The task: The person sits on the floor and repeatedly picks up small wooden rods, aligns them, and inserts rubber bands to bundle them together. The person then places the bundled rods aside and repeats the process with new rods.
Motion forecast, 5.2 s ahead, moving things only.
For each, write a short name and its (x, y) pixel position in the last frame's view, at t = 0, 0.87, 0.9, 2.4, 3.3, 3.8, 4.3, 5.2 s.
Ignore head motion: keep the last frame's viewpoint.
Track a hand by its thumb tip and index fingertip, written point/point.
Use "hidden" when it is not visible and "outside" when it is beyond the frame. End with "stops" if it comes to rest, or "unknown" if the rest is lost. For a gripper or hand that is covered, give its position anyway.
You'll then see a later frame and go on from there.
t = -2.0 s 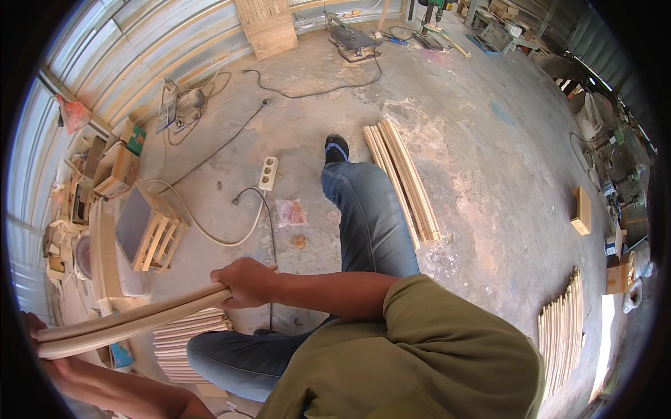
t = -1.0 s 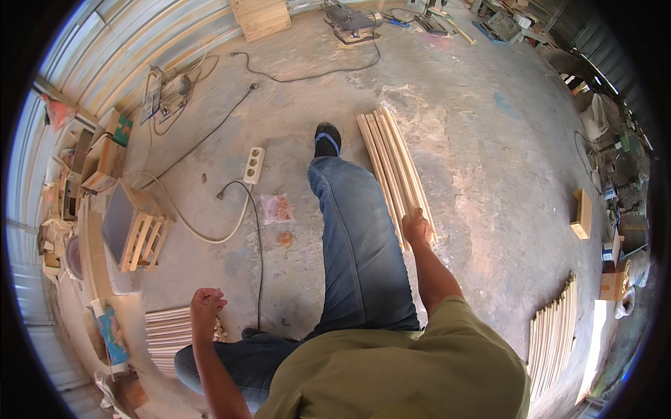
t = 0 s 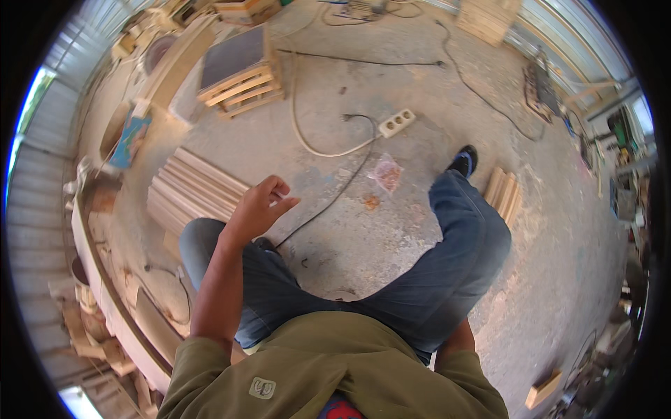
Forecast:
bundle of wooden rods: hidden hidden hidden (215, 173) (215, 177) (213, 178) (226, 176) (263, 142)
left hand: (295, 200)/(284, 194) (218, 226)/(205, 236) (217, 226)/(204, 236) unknown
right hand: (471, 274)/(472, 276) (469, 149)/(475, 149) (466, 150)/(472, 150) (240, 202)/(254, 190) (243, 204)/(254, 196) (239, 206)/(247, 201) (265, 218)/(271, 214) (292, 215)/(295, 198)

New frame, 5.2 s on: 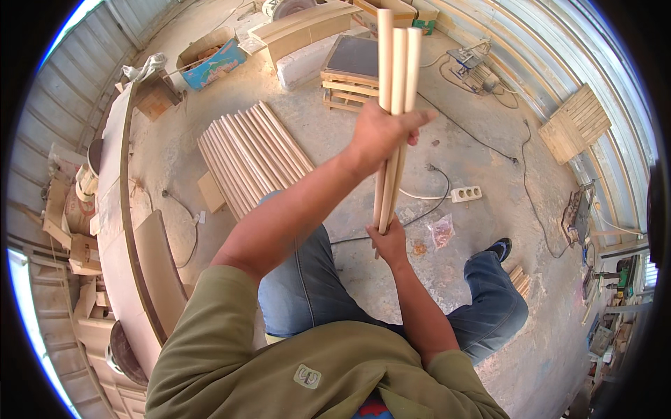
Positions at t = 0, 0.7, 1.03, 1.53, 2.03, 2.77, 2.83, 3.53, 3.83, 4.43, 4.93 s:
bundle of wooden rods: (392, 157) (423, 201) (415, 178) (415, 171) (404, 165) (374, 165) (373, 165) (370, 176) (373, 178) (375, 175) (387, 172)
rubber band: hidden hidden hidden hidden hidden hidden hidden hidden hidden (419, 256) (431, 213)
left hand: (431, 118)/(418, 117) (470, 207)/(451, 201) (454, 182)/(439, 181) (448, 173)/(431, 177) (435, 167)/(422, 173) (420, 167)/(411, 171) (417, 164)/(409, 168) (411, 159)/(402, 160) (411, 161)/(403, 161) (414, 162)/(406, 164) (420, 162)/(414, 166)
right hand: (369, 228)/(377, 216) (387, 222)/(391, 218) (390, 193)/(396, 181) (386, 184)/(391, 171) (379, 185)/(384, 173) (366, 199)/(377, 187) (370, 203)/(384, 190) (415, 250)/(418, 251) (416, 249)/(420, 250) (420, 249)/(421, 251) (435, 206)/(436, 204)

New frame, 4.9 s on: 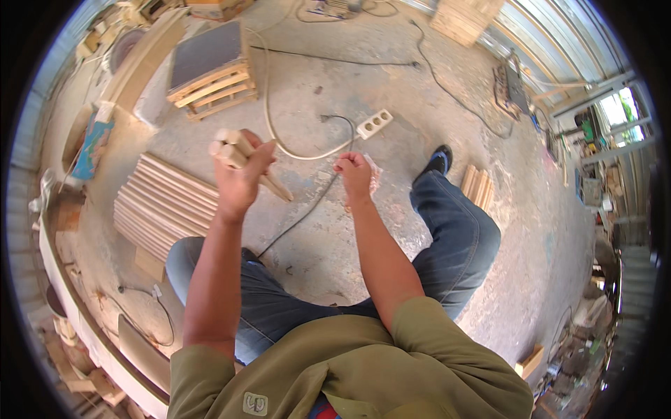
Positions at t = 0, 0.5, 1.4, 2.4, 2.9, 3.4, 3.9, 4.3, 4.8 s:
bundle of wooden rods: (255, 169) (259, 154) (240, 156) (247, 149) (248, 146) (238, 153) (263, 148) (284, 161) (283, 149)
rubber band: (339, 170) (291, 132) (227, 146) (225, 123) (244, 145) (271, 190) (288, 146) (250, 151) (309, 127)
left hand: (270, 146)/(265, 154) (285, 143)/(282, 132) (263, 146)/(260, 141) (268, 138)/(265, 139) (268, 139)/(264, 137) (260, 134)/(255, 145) (287, 147)/(280, 146) (303, 152)/(299, 140) (299, 149)/(292, 145)
right hand: (339, 160)/(340, 157) (295, 128)/(295, 121) (231, 157)/(223, 121) (232, 145)/(231, 108) (251, 155)/(264, 135) (371, 235)/(346, 225) (283, 133)/(302, 81) (236, 152)/(242, 127) (321, 108)/(322, 96)

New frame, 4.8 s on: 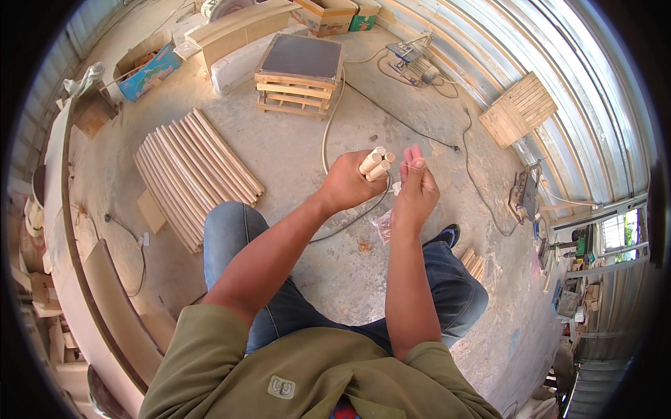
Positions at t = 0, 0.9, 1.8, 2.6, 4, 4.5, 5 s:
bundle of wooden rods: (370, 172) (360, 164) (359, 174) (365, 154) (352, 171) stops
rubber band: (395, 166) (369, 159) (396, 159) (363, 149) (357, 164) (356, 163) (352, 160)
left hand: (383, 178)/(377, 172) (373, 175)/(370, 169) (379, 176)/(370, 177) (379, 165)/(377, 161) (378, 172)/(366, 174) (376, 173)/(365, 174) (374, 168)/(363, 168)
right hand: (415, 157)/(411, 148) (373, 165)/(395, 178) (404, 156)/(435, 137) (363, 150)/(358, 100) unknown

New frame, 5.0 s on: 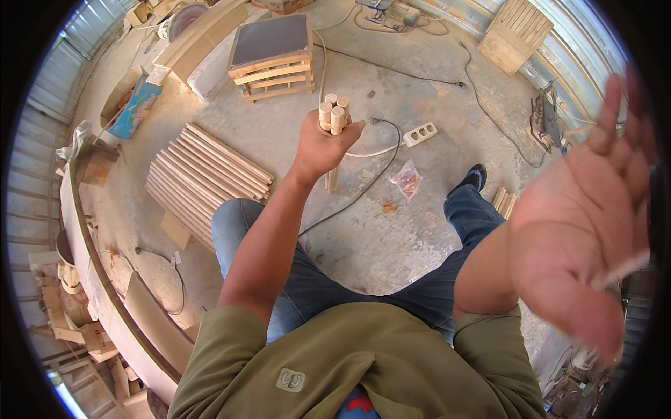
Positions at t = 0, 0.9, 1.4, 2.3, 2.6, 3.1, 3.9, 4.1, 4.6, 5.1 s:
bundle of wooden rods: (332, 131) (325, 119) (356, 121) (354, 112) (350, 116) (352, 129) (355, 140) (359, 139) (362, 129) (356, 126)
rubber band: (332, 124) (224, 108) hidden hidden hidden hidden hidden hidden hidden hidden
left hand: (360, 125)/(347, 129) (316, 108)/(274, 68) (373, 143)/(363, 131) (372, 134)/(363, 118) (373, 135)/(363, 118) (378, 140)/(368, 123) (379, 150)/(375, 135) (380, 147)/(374, 131) (388, 141)/(378, 120) (396, 141)/(384, 121)

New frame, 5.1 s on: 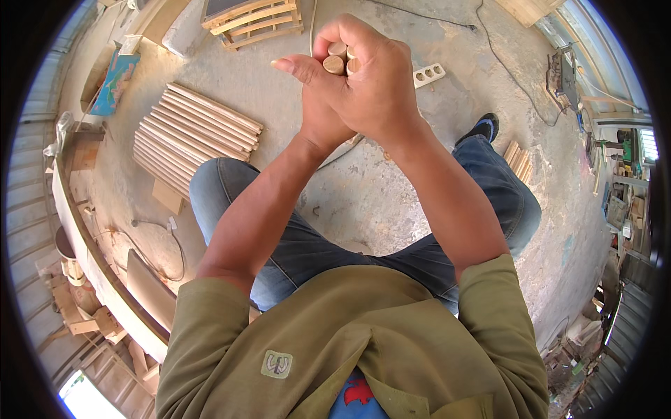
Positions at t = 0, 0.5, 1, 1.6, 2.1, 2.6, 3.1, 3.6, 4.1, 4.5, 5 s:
bundle of wooden rods: (341, 65) (335, 70) (323, 82) (324, 79) (329, 80) (338, 90) (329, 86) (329, 88) (341, 72) (341, 60) (324, 54)
rubber band: hidden hidden hidden (397, 160) (394, 120) (349, 51) (361, 32) (377, 27) (411, 27) (353, 54) (398, 86)
left hand: (396, 84)/(379, 59) (368, 66)/(357, 79) (365, 68)/(350, 81) (356, 64)/(348, 75) (347, 56)/(342, 68) (346, 58)/(339, 68) (342, 54)/(334, 67) (340, 54)/(333, 67) (371, 68)/(359, 71) (366, 59)/(358, 54) (351, 46)/(343, 46)
right hand: (272, 74)/(319, 61) (407, 108)/(409, 114) (400, 161)/(403, 163) (400, 157)/(405, 157) (395, 111)/(397, 109) (355, 40)/(352, 36) (362, 42)/(373, 38) (386, 35)/(388, 26) (387, 50)/(401, 14) (359, 73)/(379, 48) (500, 153)/(476, 119)

